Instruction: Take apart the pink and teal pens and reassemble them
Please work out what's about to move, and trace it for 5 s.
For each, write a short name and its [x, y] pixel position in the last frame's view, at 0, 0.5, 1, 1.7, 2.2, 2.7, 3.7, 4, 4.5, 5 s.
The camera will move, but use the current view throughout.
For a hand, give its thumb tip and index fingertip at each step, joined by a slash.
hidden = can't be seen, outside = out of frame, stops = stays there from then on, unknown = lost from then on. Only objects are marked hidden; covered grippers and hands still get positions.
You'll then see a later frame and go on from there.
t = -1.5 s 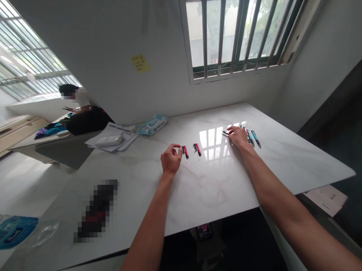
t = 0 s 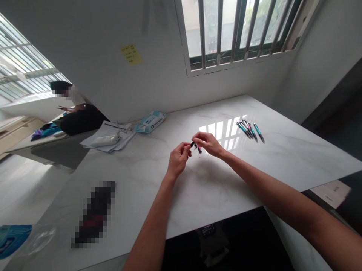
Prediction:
pink pen (barrel): [188, 149] [186, 148] [186, 145] [192, 149] [192, 151] [193, 153] [197, 156] stops
black pen grip: [192, 144] [189, 142] [187, 139] [193, 143] [194, 139] [195, 139] [196, 140] [195, 140] [205, 122] [209, 138]
left hand: [191, 145]/[192, 147] [190, 144]/[191, 147] [189, 143]/[188, 142] [195, 144]/[191, 149] [195, 145]/[193, 147] [197, 146]/[194, 147] stops
right hand: [192, 140]/[193, 142] [203, 137]/[201, 135] [204, 136]/[201, 134] [191, 141]/[195, 142] [192, 144]/[189, 135] [193, 144]/[190, 134] [195, 144]/[190, 134] [195, 143]/[191, 134] [205, 124]/[204, 118] [209, 140]/[208, 136]

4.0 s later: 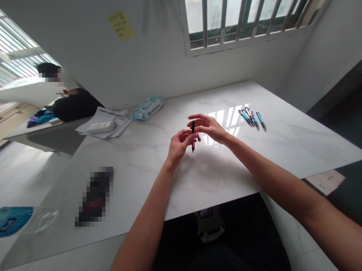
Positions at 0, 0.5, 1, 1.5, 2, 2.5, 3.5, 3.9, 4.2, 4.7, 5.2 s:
pink pen (barrel): [193, 142] [193, 142] [193, 143] [192, 142] [192, 143] [190, 142] [172, 136] [170, 135] [169, 135] [174, 137] [193, 128]
black pen grip: [193, 126] [204, 107] [208, 126] [209, 127] [207, 127] hidden hidden hidden [207, 128] stops
thin pen refill: hidden [195, 128] [193, 128] [192, 127] [192, 127] [189, 127] [192, 132] [193, 140] [212, 125] [212, 134] [211, 133]
left hand: [197, 134]/[194, 134] [198, 135]/[196, 136] [197, 134]/[194, 135] [196, 134]/[194, 134] [196, 133]/[194, 134] [194, 131]/[192, 132] [187, 129]/[184, 127] [184, 129]/[179, 126] [183, 129]/[179, 128] [185, 132]/[185, 133] [198, 129]/[199, 130]
right hand: [192, 130]/[188, 120] [204, 109]/[203, 103] [207, 128]/[206, 124] [211, 133]/[203, 122] [209, 132]/[203, 119] [194, 127]/[192, 127] [188, 131]/[189, 130] [189, 138]/[188, 138] [208, 123]/[207, 120] [215, 129]/[213, 127] [212, 128]/[210, 128]

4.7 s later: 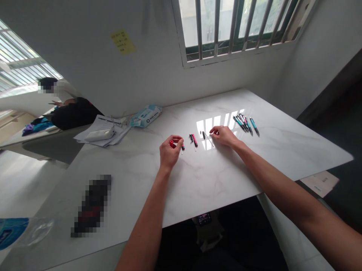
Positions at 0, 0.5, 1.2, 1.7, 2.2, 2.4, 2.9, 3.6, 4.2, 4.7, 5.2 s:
pink pen (barrel): [173, 144] [192, 135] [197, 130] [192, 134] [186, 139] [182, 142] [188, 140] [203, 133] [212, 125] [216, 132] [216, 132]
left hand: [183, 139]/[183, 140] [196, 136]/[197, 137] [197, 132]/[196, 131] [200, 135]/[199, 134] unknown
right hand: [212, 135]/[210, 134] [209, 134]/[207, 134] [209, 134]/[206, 134] [207, 134]/[205, 134] [203, 131]/[202, 131] [192, 142]/[195, 139] [189, 149]/[193, 145] [203, 124]/[203, 125] [214, 126]/[215, 126] [217, 133]/[217, 133] [217, 133]/[218, 132]

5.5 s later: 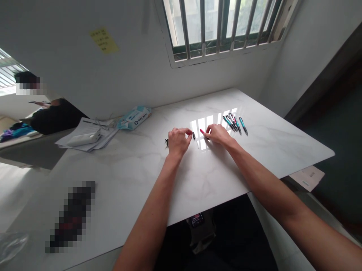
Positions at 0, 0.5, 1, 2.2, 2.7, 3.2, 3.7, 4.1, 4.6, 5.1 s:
pink pen (barrel): [204, 134] [199, 137] [196, 137] [194, 139] stops
silver pen (barrel): hidden hidden hidden hidden [234, 118] [236, 123] [194, 125] [176, 143] [179, 143] [178, 142]
black pen grip: hidden hidden hidden hidden hidden hidden [202, 118] [182, 138] stops
left hand: [190, 134]/[193, 134] [191, 137]/[195, 135] [191, 138]/[194, 134] [171, 134]/[172, 131] [159, 137]/[160, 143] [161, 138]/[161, 143] [171, 138]/[169, 132] [183, 142]/[184, 135] [183, 141]/[186, 140] [183, 140]/[184, 137]
right hand: [204, 133]/[207, 134] [199, 135]/[198, 135] [197, 136]/[196, 136] [199, 131]/[198, 130] [231, 118]/[232, 117] [235, 124]/[236, 121] [203, 113]/[205, 109] [181, 133]/[187, 130] [182, 132]/[194, 138] [183, 133]/[185, 133]

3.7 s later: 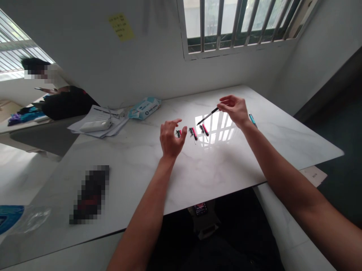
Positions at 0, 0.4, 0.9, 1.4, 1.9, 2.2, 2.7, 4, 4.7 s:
silver pen (barrel): [207, 117] [189, 133] [192, 133] [192, 131] [188, 131] [189, 129] [194, 134] [199, 138] [201, 139]
black pen grip: [215, 110] [195, 128] [197, 128] [197, 126] [192, 123] [193, 123] hidden [198, 125] [199, 118]
left hand: [185, 127]/[182, 122] [196, 132]/[196, 126] [195, 131]/[197, 131] [196, 130]/[196, 128] [191, 130]/[192, 129] [193, 129]/[192, 126] [202, 134]/[197, 136] [202, 133]/[199, 133] [204, 135]/[201, 135]
right hand: [217, 105]/[219, 102] [197, 122]/[200, 121] [197, 121]/[207, 129] [198, 123]/[198, 123] [212, 121]/[209, 119] [211, 123]/[207, 119] [193, 128]/[205, 135] [198, 127]/[192, 116] [199, 123]/[196, 113]

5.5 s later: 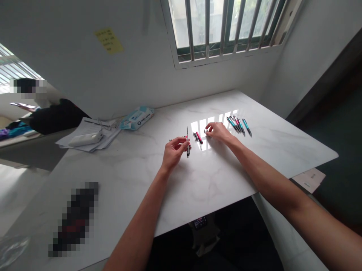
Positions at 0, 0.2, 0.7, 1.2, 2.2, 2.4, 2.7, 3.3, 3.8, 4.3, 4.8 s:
silver pen (barrel): [188, 148] [188, 148] [187, 149] [189, 151] [163, 142] [165, 142] [169, 144] hidden hidden hidden hidden
thin pen refill: [187, 134] [187, 133] [187, 134] [189, 136] [195, 138] [213, 131] [213, 137] [209, 139] stops
left hand: [191, 141]/[189, 142] [191, 141]/[189, 142] [191, 141]/[189, 142] [193, 143]/[191, 144] [178, 138]/[174, 136] [178, 139]/[176, 139] [180, 142]/[179, 142] [202, 132]/[202, 131] [204, 133]/[202, 131] [201, 134]/[202, 131] [204, 134]/[205, 131]
right hand: [207, 134]/[205, 129] [209, 138]/[203, 123] [209, 138]/[202, 123] [188, 138]/[187, 138] [195, 138]/[193, 136] [211, 129]/[210, 128] [213, 134]/[211, 134] [205, 135]/[207, 130] [209, 131]/[207, 130] stops

